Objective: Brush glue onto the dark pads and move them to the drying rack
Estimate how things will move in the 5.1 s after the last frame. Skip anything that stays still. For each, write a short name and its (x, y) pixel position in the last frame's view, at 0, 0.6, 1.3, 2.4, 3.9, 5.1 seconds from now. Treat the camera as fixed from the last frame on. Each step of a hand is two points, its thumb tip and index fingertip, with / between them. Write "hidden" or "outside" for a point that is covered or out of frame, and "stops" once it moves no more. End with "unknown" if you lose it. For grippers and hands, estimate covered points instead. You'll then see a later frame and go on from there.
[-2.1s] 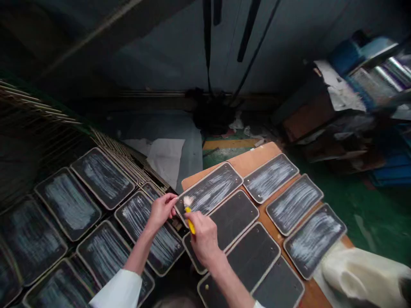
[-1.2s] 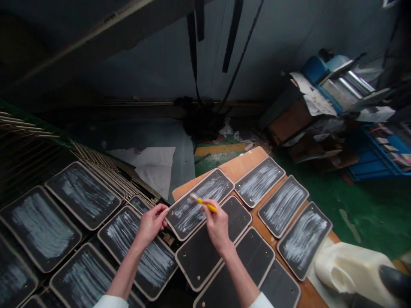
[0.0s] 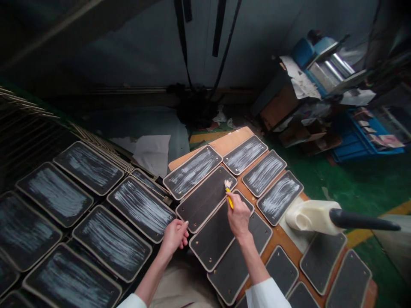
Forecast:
yellow-handled glue brush: (229, 194) (231, 193) (214, 213) (223, 186) (197, 217) (248, 236)
left hand: (189, 221)/(185, 228) (187, 222)/(183, 230) (187, 224)/(183, 230) (186, 223)/(184, 228) (187, 222)/(185, 225) (203, 251)/(199, 258)
right hand: (229, 199)/(226, 194) (232, 198)/(229, 193) (218, 217)/(214, 214) (223, 191)/(221, 186) (203, 220)/(199, 217) (248, 243)/(244, 235)

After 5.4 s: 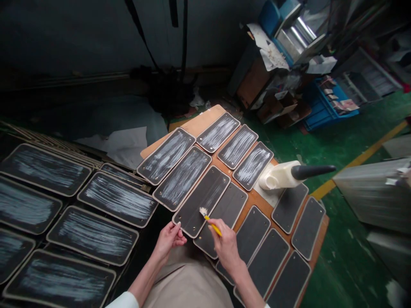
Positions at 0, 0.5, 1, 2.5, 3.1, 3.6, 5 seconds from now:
yellow-handled glue brush: (210, 222) (206, 228) (216, 208) (205, 204) (213, 194) (201, 203) (211, 200)
right hand: (213, 227)/(208, 222) (208, 236)/(202, 231) (219, 210)/(216, 208) (206, 209)/(202, 204) (217, 195)/(215, 193) (202, 209)/(197, 206) (212, 205)/(209, 201)

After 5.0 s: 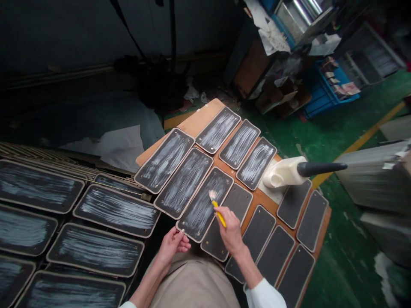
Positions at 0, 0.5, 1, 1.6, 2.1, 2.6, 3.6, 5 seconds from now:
yellow-handled glue brush: (217, 209) (300, 206) (294, 193) (309, 211) (301, 203) (302, 206) (300, 204) (288, 229)
left hand: (186, 230)/(185, 233) (191, 236)/(187, 239) (214, 255)/(207, 258) (217, 257)/(209, 260) (217, 258)/(209, 261) (217, 256)/(210, 258) stops
right hand: (218, 214)/(214, 209) (299, 207)/(295, 202) (296, 195)/(290, 190) (309, 214)/(302, 207) (305, 204)/(302, 200) (310, 207)/(302, 207) (303, 206)/(304, 203) (293, 238)/(287, 229)

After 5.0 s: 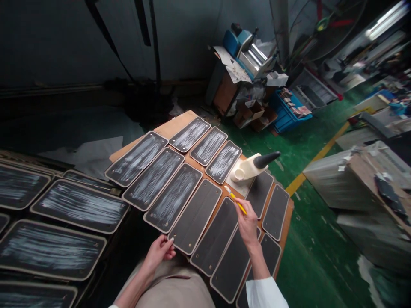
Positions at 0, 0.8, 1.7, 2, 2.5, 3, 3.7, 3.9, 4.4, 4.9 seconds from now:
yellow-handled glue brush: (235, 199) (219, 203) (205, 233) (193, 260) (212, 202) (189, 253) (188, 244) (191, 227) (186, 227) (178, 246)
right hand: (238, 206)/(235, 200) (220, 208)/(218, 202) (207, 241)/(203, 233) (197, 268)/(190, 261) (213, 207)/(211, 202) (192, 262)/(185, 255) (190, 253)/(184, 248) (195, 235)/(190, 230) (187, 235)/(182, 229) (182, 255)/(175, 247)

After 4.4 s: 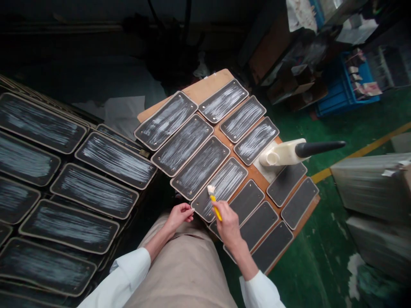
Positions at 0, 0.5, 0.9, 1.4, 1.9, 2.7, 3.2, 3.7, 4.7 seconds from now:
yellow-handled glue brush: (215, 203) (207, 219) (241, 188) (226, 226) (277, 216) (270, 236) (243, 257) (271, 211) (245, 231)
left hand: (196, 209)/(192, 212) (196, 209)/(192, 212) (197, 209)/(192, 213) (199, 213)/(195, 215) (218, 237)/(211, 238) (220, 237)/(217, 239) stops
right hand: (216, 211)/(211, 204) (210, 227)/(204, 219) (244, 191)/(241, 188) (228, 232)/(224, 226) (278, 223)/(275, 216) (271, 243)/(267, 235) (244, 267)/(239, 258) (272, 215)/(269, 208) (246, 239)/(241, 231)

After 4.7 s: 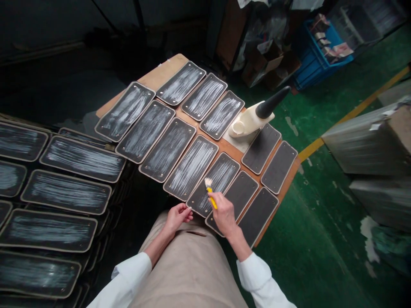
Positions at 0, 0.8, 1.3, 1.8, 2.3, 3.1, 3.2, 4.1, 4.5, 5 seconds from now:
yellow-handled glue brush: (211, 193) (228, 174) (256, 202) (251, 213) (266, 205) (267, 198) (263, 195) (265, 195) (237, 216) (249, 209)
left hand: (193, 207)/(190, 211) (194, 207)/(191, 211) (202, 217)/(197, 220) (216, 225)/(213, 228) stops
right hand: (211, 200)/(207, 195) (227, 180)/(224, 176) (257, 208)/(254, 202) (251, 221)/(248, 214) (266, 213)/(263, 206) (267, 204)/(264, 197) (263, 200)/(260, 193) (267, 200)/(263, 194) (238, 224)/(233, 218) (254, 212)/(249, 209)

